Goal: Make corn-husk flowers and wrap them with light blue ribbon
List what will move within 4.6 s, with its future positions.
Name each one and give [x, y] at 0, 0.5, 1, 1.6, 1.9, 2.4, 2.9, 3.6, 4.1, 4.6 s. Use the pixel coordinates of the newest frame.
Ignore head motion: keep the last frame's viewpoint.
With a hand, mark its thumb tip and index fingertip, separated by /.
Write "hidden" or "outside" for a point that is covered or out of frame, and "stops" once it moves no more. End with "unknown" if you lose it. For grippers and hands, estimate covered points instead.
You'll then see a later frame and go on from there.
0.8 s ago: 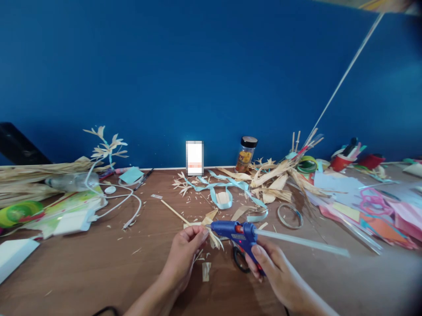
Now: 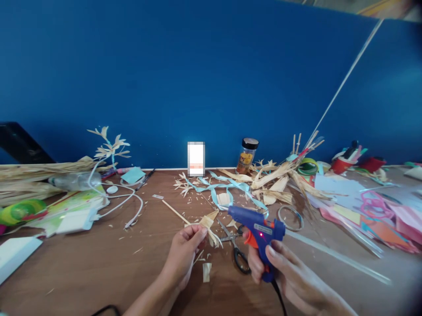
blue hot glue gun: [262, 232] [248, 234] [245, 235] [245, 235] [245, 236] [245, 236] [244, 237] stops
right hand: [266, 247]/[253, 247] [255, 242]/[239, 248] [251, 244]/[241, 257] [249, 244]/[242, 258] [249, 245]/[243, 261] [249, 245]/[244, 260] [248, 248]/[245, 261] [249, 250]/[246, 263] [250, 251]/[246, 264] [249, 252]/[249, 266]

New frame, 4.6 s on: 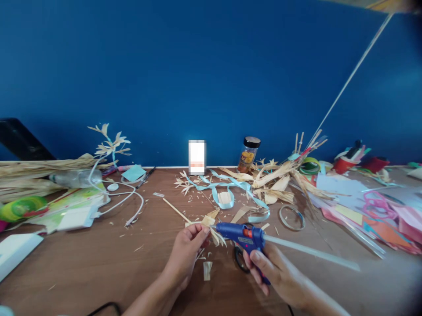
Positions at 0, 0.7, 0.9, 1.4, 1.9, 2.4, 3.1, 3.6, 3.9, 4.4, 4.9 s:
blue hot glue gun: [247, 239] [244, 237] [244, 237] [245, 237] [258, 237] [247, 238] [247, 241] [254, 238] [283, 228] [300, 226] [300, 228]
fringed corn-husk flower: [212, 229] [217, 236] [217, 236] [213, 229] [210, 226] [212, 228] [212, 227] [211, 227] [210, 225] stops
right hand: [251, 251]/[250, 265] [248, 249]/[246, 263] [247, 249]/[246, 264] [250, 250]/[249, 265] [260, 247]/[254, 258] [251, 249]/[248, 264] [251, 254]/[251, 268] [255, 251]/[254, 262] [288, 241]/[286, 231] [302, 237]/[315, 228] [214, 236]/[214, 223]

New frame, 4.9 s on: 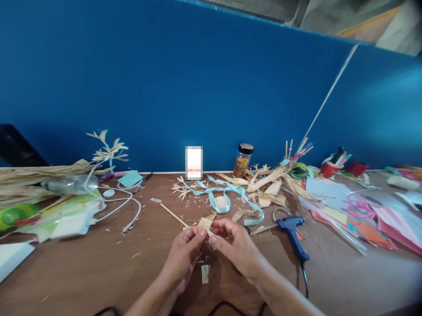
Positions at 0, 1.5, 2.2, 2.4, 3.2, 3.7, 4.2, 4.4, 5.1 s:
fringed corn-husk flower: [206, 226] [208, 228] [215, 227] [217, 225] [216, 224] [217, 224] [214, 230] [215, 230] [212, 223]
left hand: [206, 232]/[207, 236] [205, 232]/[207, 226] [205, 239]/[211, 232] [206, 241]/[213, 231] [205, 243]/[215, 235] [207, 244]/[215, 236] [208, 235]/[208, 242] [210, 238]/[209, 246] [212, 235]/[213, 241]
right hand: [212, 237]/[212, 226] [208, 230]/[205, 231] [210, 231]/[207, 235] [211, 231]/[210, 238] [213, 229]/[211, 237] [213, 227]/[213, 237] [214, 229]/[211, 238] [214, 230]/[209, 238] [208, 236]/[209, 231]

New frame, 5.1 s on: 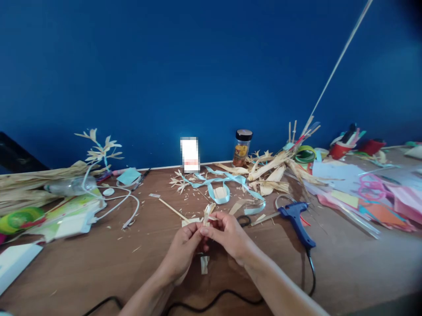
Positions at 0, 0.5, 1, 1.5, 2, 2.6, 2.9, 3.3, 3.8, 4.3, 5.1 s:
left hand: [209, 228]/[210, 234] [207, 230]/[210, 235] [205, 226]/[210, 232] [207, 227]/[207, 225] [205, 226]/[205, 226] [206, 227]/[206, 233] [205, 227]/[204, 232] [205, 229]/[206, 234] [204, 227]/[203, 233] [202, 222]/[205, 222] [209, 229]/[211, 232]
right hand: [203, 229]/[205, 224] [207, 225]/[209, 230] [208, 221]/[209, 228] [209, 221]/[208, 230] [208, 223]/[209, 230] [207, 225]/[208, 232] [208, 225]/[210, 232] [205, 227]/[209, 233] [206, 228]/[209, 235] [221, 219]/[213, 216] [211, 218]/[212, 219]

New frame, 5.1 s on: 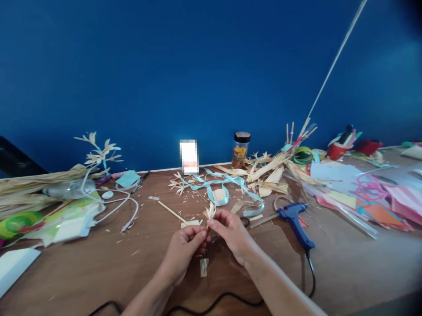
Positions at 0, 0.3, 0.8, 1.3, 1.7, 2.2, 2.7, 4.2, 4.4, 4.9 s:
right hand: [210, 220]/[211, 222] [207, 225]/[207, 226] [207, 226]/[209, 229] [206, 227]/[206, 230] [204, 228]/[205, 229] [204, 228]/[205, 231] [207, 224]/[201, 227] [207, 225]/[204, 230] [206, 226]/[204, 233] [207, 223]/[204, 228]

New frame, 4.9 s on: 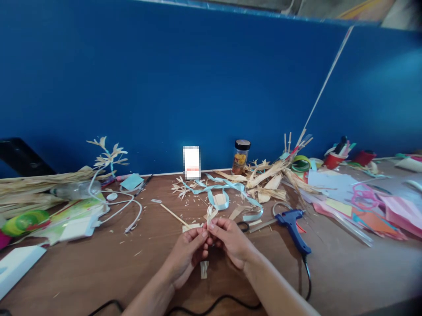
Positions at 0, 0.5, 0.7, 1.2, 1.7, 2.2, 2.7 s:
fringed corn-husk flower: [211, 216] [198, 212] [196, 211] [194, 211] [204, 216] stops
left hand: [209, 233]/[211, 236] [203, 227]/[204, 226] [201, 226]/[203, 227] [200, 225]/[203, 227] [203, 228]/[206, 234] stops
right hand: [209, 225]/[206, 230] [218, 224]/[210, 213] [224, 228]/[211, 215] [217, 229]/[210, 219] [204, 225]/[204, 228] [204, 221]/[204, 226] [201, 226]/[200, 227]

